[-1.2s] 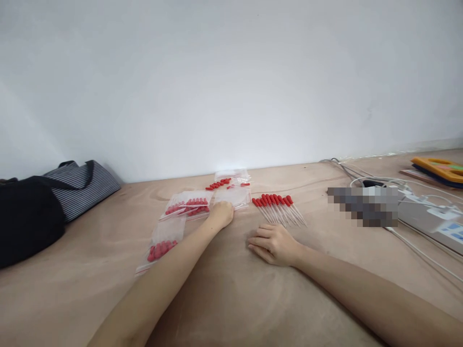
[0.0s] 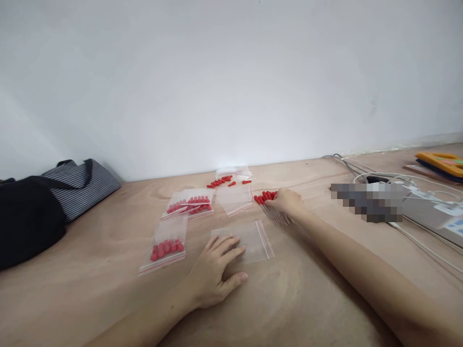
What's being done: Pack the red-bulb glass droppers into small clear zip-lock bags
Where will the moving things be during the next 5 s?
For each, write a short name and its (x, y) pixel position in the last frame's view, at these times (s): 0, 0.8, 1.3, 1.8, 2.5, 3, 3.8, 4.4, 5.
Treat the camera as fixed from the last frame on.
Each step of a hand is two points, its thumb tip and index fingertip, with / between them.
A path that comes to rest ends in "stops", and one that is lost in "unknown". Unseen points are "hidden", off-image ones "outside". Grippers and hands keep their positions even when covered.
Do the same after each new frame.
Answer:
clear zip-lock bag: (242, 243) (227, 255) (229, 253) (230, 251) (236, 248) (241, 245) (238, 247) (243, 246) (243, 248)
red-bulb glass dropper: hidden (271, 234) (264, 250) (267, 252) (263, 229) (263, 248) (253, 253) (249, 251) (244, 256)
left hand: (245, 276)/(248, 249) (254, 278)/(244, 230) (255, 279)/(245, 226) (254, 270)/(248, 229) unknown
right hand: (268, 202)/(275, 205) (264, 228)/(264, 237) (256, 240)/(252, 252) (259, 242)/(259, 253) (264, 228)/(267, 224) (269, 252)/(269, 250) (269, 251)/(271, 246) (266, 251)/(274, 243) (268, 237)/(270, 228)

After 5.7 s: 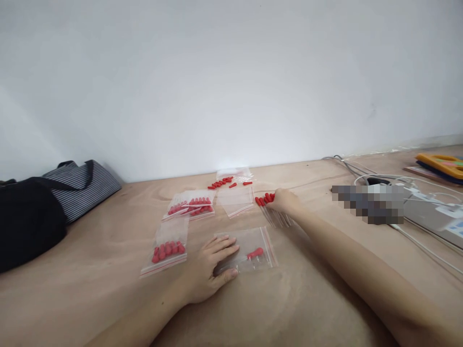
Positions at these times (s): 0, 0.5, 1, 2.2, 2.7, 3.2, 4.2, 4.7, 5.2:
red-bulb glass dropper: hidden (284, 217) (271, 232) (244, 253) (243, 254) (243, 253) (244, 254) (240, 255) (238, 255)
red-bulb glass dropper: hidden hidden hidden hidden (297, 205) (289, 211) (254, 244) (240, 249) (238, 250)
right hand: (270, 205)/(273, 204) (281, 209)/(284, 200) (282, 219)/(279, 221) (277, 214)/(279, 217) (286, 204)/(289, 202) (289, 204)/(289, 191) (263, 242)/(269, 238) (256, 247)/(252, 251) (262, 241)/(262, 244)

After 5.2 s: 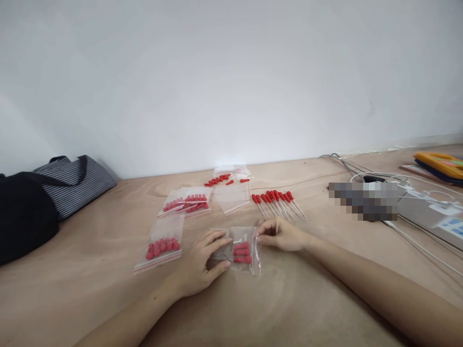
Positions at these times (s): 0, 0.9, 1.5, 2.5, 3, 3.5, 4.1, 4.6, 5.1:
red-bulb glass dropper: hidden (279, 197) (275, 221) (231, 239) stops
right hand: (258, 238)/(257, 241) (275, 193)/(274, 185) (279, 213)/(285, 210) (245, 233)/(240, 240) (251, 238)/(248, 235) (250, 245)/(243, 242) (249, 257)/(243, 243) (278, 198)/(284, 194) (285, 195)/(283, 190)

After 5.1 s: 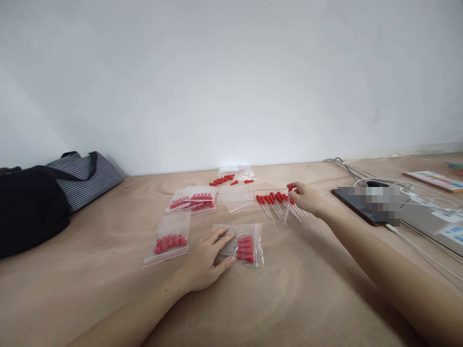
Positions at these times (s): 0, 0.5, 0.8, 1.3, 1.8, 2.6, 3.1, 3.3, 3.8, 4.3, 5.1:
clear zip-lock bag: (237, 245) (238, 244) (237, 242) (237, 242) (237, 242) (244, 237) (244, 233) (246, 226) stops
red-bulb glass dropper: (236, 255) (237, 256) (236, 254) (236, 254) (236, 253) (238, 246) hidden hidden hidden hidden hidden
red-bulb glass dropper: (237, 250) (237, 250) (237, 249) (236, 249) (236, 249) (241, 241) hidden hidden hidden hidden hidden
red-bulb glass dropper: (237, 245) (237, 245) (237, 244) (236, 244) (236, 244) (244, 237) hidden hidden hidden hidden hidden
red-bulb glass dropper: (237, 240) (237, 240) (237, 239) (236, 239) (236, 240) (246, 234) hidden hidden hidden hidden hidden
red-bulb glass dropper: (289, 201) (277, 217) (258, 227) (254, 230) (242, 236) (249, 230) hidden hidden hidden hidden hidden
left hand: (231, 258)/(235, 236) (231, 257)/(235, 235) (232, 257)/(234, 230) (231, 257)/(235, 230) (232, 257)/(235, 230) (222, 240)/(222, 229) (239, 258)/(238, 258) (232, 250)/(233, 250) (233, 245)/(231, 254) (233, 245)/(232, 255) (234, 253)/(239, 252)
right hand: (289, 196)/(287, 191) (278, 216)/(284, 214) (264, 230)/(267, 229) (261, 234)/(257, 227) (256, 238)/(257, 236) (261, 243)/(265, 236) (259, 257)/(260, 247) (257, 248)/(255, 241) (240, 245)/(243, 244) (240, 246)/(243, 242) (270, 244)/(264, 238)

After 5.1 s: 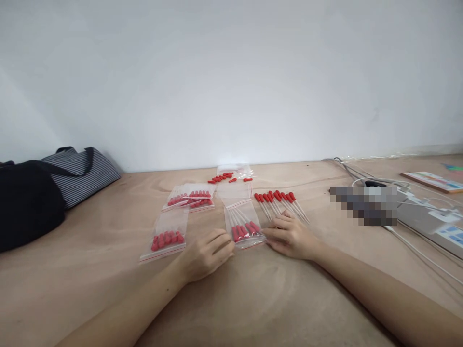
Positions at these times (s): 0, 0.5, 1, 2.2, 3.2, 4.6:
clear zip-lock bag: (243, 224) (243, 222) (242, 220) (242, 222) (243, 220) (187, 219)
left hand: (231, 251)/(236, 250) (235, 248)/(236, 240) (233, 243)/(237, 240) (225, 243)/(232, 243) (239, 238)/(245, 239) (184, 217)/(182, 208)
right hand: (268, 242)/(261, 236) (259, 236)/(259, 237) (258, 234)/(259, 237) (258, 237)/(258, 240) (249, 237)/(252, 241) (256, 235)/(257, 239)

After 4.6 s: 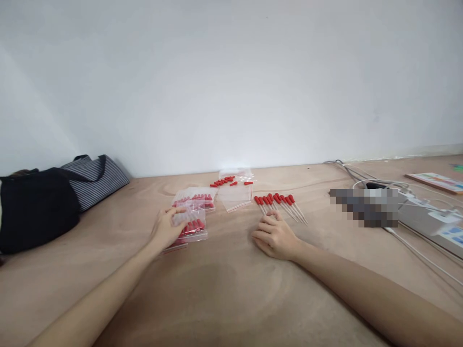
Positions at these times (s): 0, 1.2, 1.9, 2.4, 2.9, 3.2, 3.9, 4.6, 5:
clear zip-lock bag: (236, 197) (243, 245) (240, 244) (240, 243) (238, 243) (241, 241) (245, 240) stops
red-bulb glass dropper: hidden hidden hidden hidden hidden hidden hidden (303, 205) (302, 192)
left hand: (187, 219)/(185, 210) (245, 271)/(242, 257) (260, 265)/(251, 228) (260, 265)/(249, 227) (259, 264)/(250, 227) (259, 266)/(250, 223) (248, 258)/(247, 229) stops
right hand: (255, 236)/(256, 240) (272, 235)/(269, 236) (272, 250)/(265, 249) (272, 253)/(262, 252) (275, 286)/(253, 253) (274, 292)/(250, 261) (281, 205)/(279, 207) (291, 200)/(293, 203) (297, 185)/(297, 190)

